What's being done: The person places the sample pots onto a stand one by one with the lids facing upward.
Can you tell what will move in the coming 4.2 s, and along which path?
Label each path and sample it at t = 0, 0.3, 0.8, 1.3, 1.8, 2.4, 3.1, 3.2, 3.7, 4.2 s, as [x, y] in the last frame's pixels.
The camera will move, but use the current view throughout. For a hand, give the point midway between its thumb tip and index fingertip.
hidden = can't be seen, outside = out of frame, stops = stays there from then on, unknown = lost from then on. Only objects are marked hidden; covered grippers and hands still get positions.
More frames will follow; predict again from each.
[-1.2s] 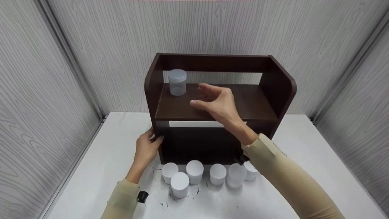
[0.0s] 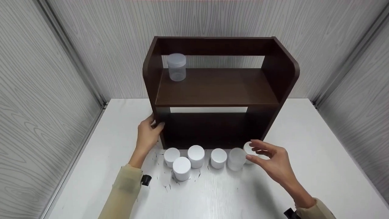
right hand: [246, 146] [250, 150] [254, 150] [255, 147] stops

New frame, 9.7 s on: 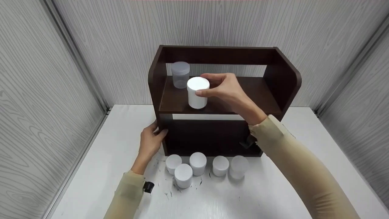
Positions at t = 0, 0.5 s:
white plastic sample pot: [198, 92] [186, 88]
right hand: [196, 82] [184, 77]

